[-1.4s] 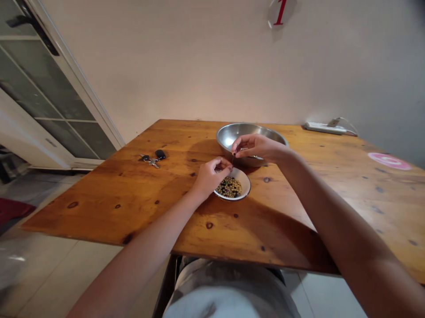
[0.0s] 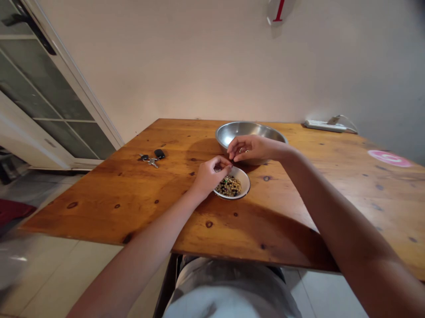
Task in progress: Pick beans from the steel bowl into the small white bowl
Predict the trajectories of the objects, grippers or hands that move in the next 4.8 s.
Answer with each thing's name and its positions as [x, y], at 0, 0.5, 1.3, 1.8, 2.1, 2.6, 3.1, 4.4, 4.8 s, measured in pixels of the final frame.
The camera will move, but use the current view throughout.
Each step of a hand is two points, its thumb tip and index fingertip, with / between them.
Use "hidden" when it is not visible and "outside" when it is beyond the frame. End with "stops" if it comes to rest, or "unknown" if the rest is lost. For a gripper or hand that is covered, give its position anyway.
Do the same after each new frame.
right hand: [235, 160]/[229, 154] [233, 160]/[232, 162] [239, 155]/[236, 158] [242, 156]/[236, 158] [240, 155]/[234, 154] [241, 148]/[237, 142] [239, 148]/[236, 141] [235, 157]/[236, 150] [236, 157]/[235, 151]

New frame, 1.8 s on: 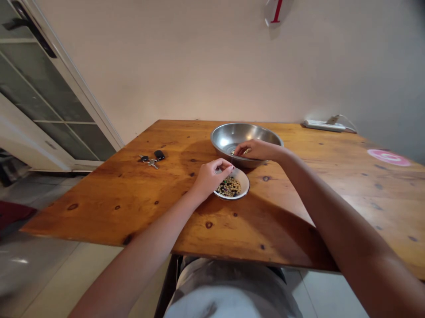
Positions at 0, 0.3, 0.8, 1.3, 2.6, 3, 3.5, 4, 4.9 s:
right hand: [242, 157]/[235, 158] [239, 155]/[234, 155] [240, 149]/[236, 142] [238, 149]/[235, 141] [235, 158]/[235, 151] [235, 158]/[234, 151] [235, 157]/[234, 151] [235, 158]/[234, 152] [229, 165]/[227, 166]

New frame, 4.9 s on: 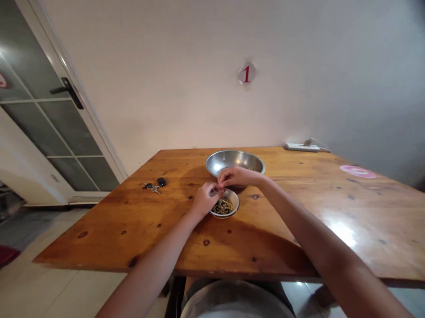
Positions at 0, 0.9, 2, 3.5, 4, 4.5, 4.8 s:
left hand: [224, 191]/[222, 191] [225, 192]/[224, 192] [215, 191]/[212, 193] stops
right hand: [220, 187]/[220, 188] [228, 189]/[225, 188] [240, 182]/[240, 168] unknown

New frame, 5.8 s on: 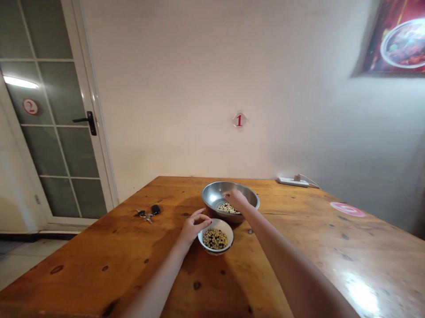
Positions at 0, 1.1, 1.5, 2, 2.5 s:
left hand: [213, 221]/[210, 222] [219, 219]/[218, 221] [221, 223]/[222, 226] [217, 221]/[220, 222] [214, 218]/[217, 221]

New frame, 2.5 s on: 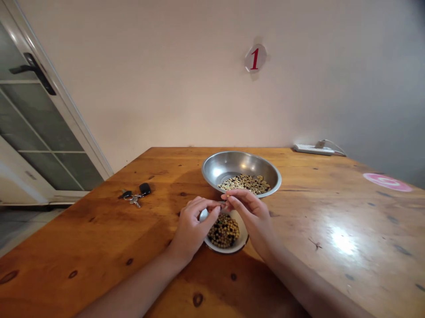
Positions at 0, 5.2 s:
right hand: [229, 198]/[227, 195] [225, 206]/[224, 207]

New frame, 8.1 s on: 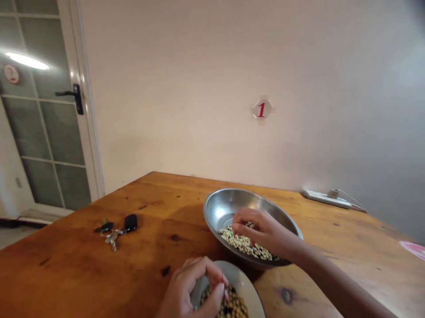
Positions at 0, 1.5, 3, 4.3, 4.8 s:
left hand: [218, 282]/[221, 290] [224, 272]/[225, 280] [225, 269]/[227, 279] [222, 265]/[212, 269] [222, 269]/[222, 276]
right hand: [233, 226]/[233, 239] [235, 257]/[221, 257] [233, 258]/[221, 260] [232, 248]/[226, 252] [232, 255]/[230, 262]

